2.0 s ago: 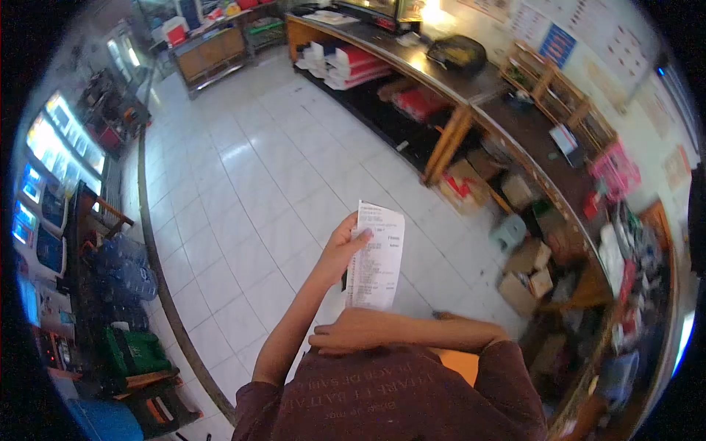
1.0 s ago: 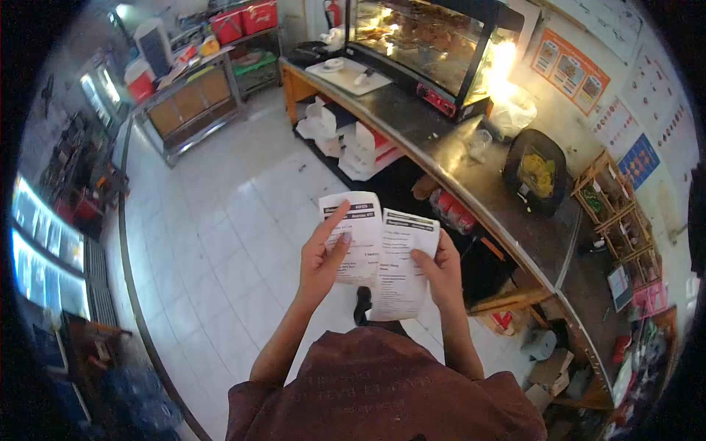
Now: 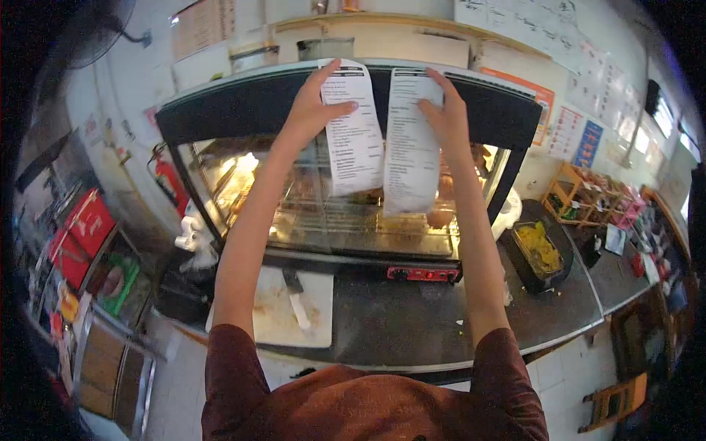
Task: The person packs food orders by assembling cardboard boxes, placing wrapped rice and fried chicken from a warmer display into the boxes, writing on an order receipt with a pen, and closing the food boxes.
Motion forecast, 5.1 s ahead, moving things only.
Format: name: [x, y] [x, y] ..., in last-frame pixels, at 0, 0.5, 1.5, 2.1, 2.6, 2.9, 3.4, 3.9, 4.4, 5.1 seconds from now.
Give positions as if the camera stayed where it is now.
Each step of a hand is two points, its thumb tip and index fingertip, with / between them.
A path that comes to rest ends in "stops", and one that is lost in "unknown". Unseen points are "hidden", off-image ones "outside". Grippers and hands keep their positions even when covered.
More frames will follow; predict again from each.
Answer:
white paper order receipt: [352, 128] [337, 109] [323, 105] [340, 103] hidden hidden hidden hidden hidden hidden
white paper order receipt: [414, 139] [419, 122] [419, 113] [405, 110] hidden hidden hidden hidden hidden hidden
left hand: [356, 107]/[343, 66] [334, 73]/[333, 55] [315, 63]/[312, 55] [194, 364]/[184, 351] [93, 366]/[99, 359] [75, 346]/[81, 345] [64, 308]/[60, 301] [57, 264]/[55, 259] [60, 239]/[57, 234] [49, 235]/[43, 237]
right hand: [420, 102]/[426, 76] [421, 70]/[432, 64] [407, 62]/[425, 52] [184, 360]/[181, 375] [130, 362]/[125, 359] [98, 295]/[101, 299] [56, 234]/[58, 233] [54, 225]/[60, 228] [54, 226]/[61, 227] [44, 208]/[44, 213]

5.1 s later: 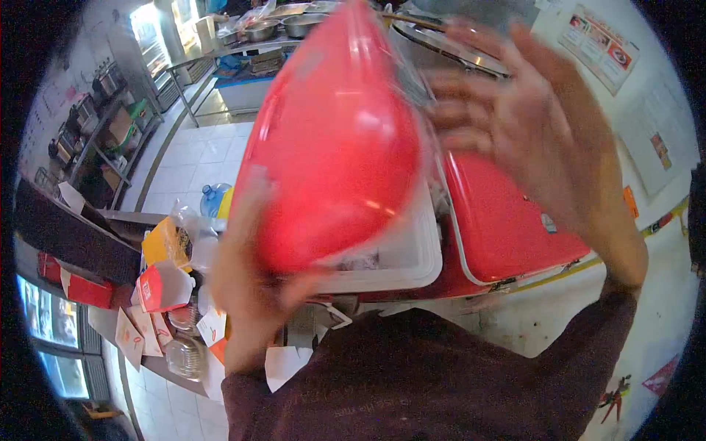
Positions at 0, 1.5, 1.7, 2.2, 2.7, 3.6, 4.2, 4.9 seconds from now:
red cooler's hinged lid: [331, 149] [162, 179] stops
green rice portion in white paper wrap: hidden [441, 319] [441, 338] [385, 316] [342, 333] [281, 355] [280, 375] outside
left hand: [331, 256]/[259, 193] [420, 325]/[406, 284] [406, 321]/[379, 299] [348, 341]/[330, 287] [341, 360]/[284, 320] [236, 369]/[252, 324] [234, 395]/[246, 355] outside/[209, 380]
right hand: [515, 42]/[439, 48] [461, 357]/[449, 285] [450, 373]/[455, 304] [412, 364]/[422, 335] [385, 337]/[378, 325] [308, 330]/[300, 324] [340, 381]/[323, 374] outside

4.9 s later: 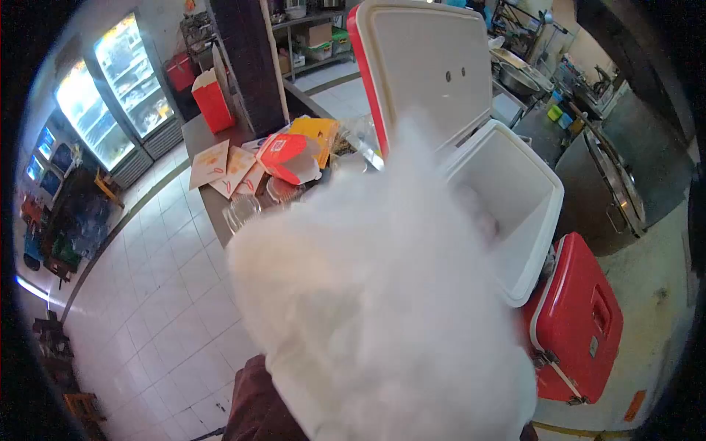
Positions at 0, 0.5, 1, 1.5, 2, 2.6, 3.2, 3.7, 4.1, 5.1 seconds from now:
green rice portion in white paper wrap: [381, 309] [400, 289] [415, 274] [426, 262] [449, 241] [441, 255] [439, 257] [439, 259] [444, 264] [307, 289]
right hand: [438, 431]/[379, 430] outside/[403, 440] outside/[424, 439] [544, 278]/[521, 239] [480, 272]/[469, 230] [466, 269]/[463, 239] [475, 268]/[461, 241] [491, 277]/[467, 251] [475, 292]/[474, 259] [333, 316]/[330, 277]

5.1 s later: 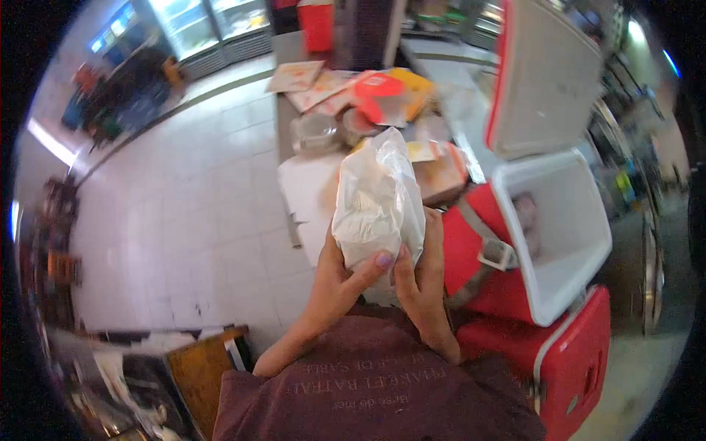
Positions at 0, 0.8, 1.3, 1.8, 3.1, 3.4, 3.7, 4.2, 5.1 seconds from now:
green rice portion in white paper wrap: [378, 207] [135, 204] [138, 112] [177, 46] outside outside outside [491, 4] [535, 28]
left hand: [381, 251]/[355, 211] [117, 221]/[134, 212] [131, 123]/[141, 123] [173, 47]/[178, 49] outside outside outside [491, 1]/[491, 4] [534, 24]/[536, 28]
right hand: [394, 245]/[407, 206] [143, 199]/[154, 192] [138, 113]/[145, 103] [179, 41]/[181, 44] outside outside outside [492, 4]/[494, 7] [540, 30]/[539, 32]

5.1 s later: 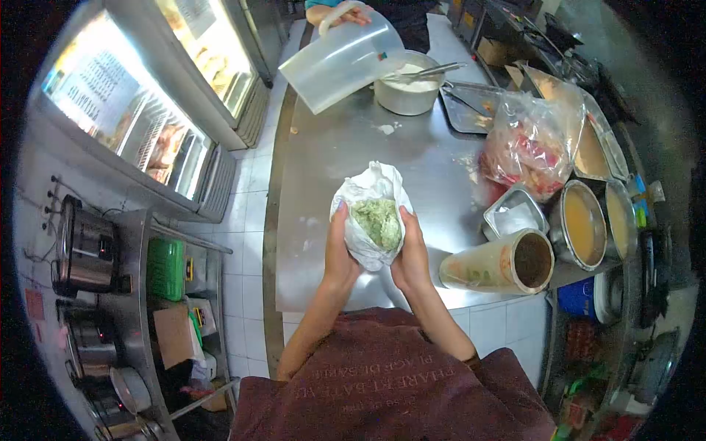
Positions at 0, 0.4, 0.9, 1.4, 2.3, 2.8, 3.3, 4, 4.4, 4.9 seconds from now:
green rice portion in white paper wrap: [373, 218] [380, 199] [380, 213] [362, 224] [346, 263] stops
left hand: [339, 205]/[360, 194] [337, 185]/[371, 179] [334, 199]/[371, 191] [351, 212]/[359, 203] [327, 274]/[320, 255] [322, 285]/[327, 281] [334, 279]/[337, 275] [343, 274]/[347, 266] [344, 289]/[355, 280] [348, 285]/[355, 273]
right hand: [406, 207]/[391, 201] [419, 196]/[400, 188] [420, 210]/[400, 199] [384, 214]/[376, 219] [381, 260]/[381, 259] [373, 294]/[375, 284] [357, 295]/[360, 288] [357, 274]/[371, 259] [364, 264]/[366, 261] [363, 274]/[367, 261]

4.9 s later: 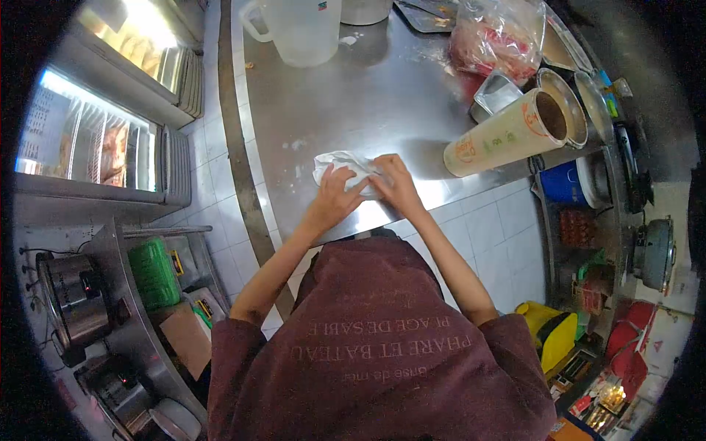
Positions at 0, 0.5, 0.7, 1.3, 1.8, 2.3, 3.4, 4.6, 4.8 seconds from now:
green rice portion in white paper wrap: [350, 175] [347, 176] [354, 180] [358, 185] [360, 185] [357, 185] [353, 188] outside outside
left hand: [360, 196]/[365, 179] [350, 192]/[345, 180] [356, 182]/[352, 176] [354, 174]/[340, 159] [345, 194]/[342, 176] [334, 196]/[340, 184] [336, 200]/[333, 198] outside outside
right hand: [376, 177]/[375, 162] [368, 188]/[369, 173] [367, 194]/[370, 185] [381, 178]/[385, 174] [385, 194]/[383, 185] [383, 189]/[381, 185] [375, 189]/[374, 181] outside outside

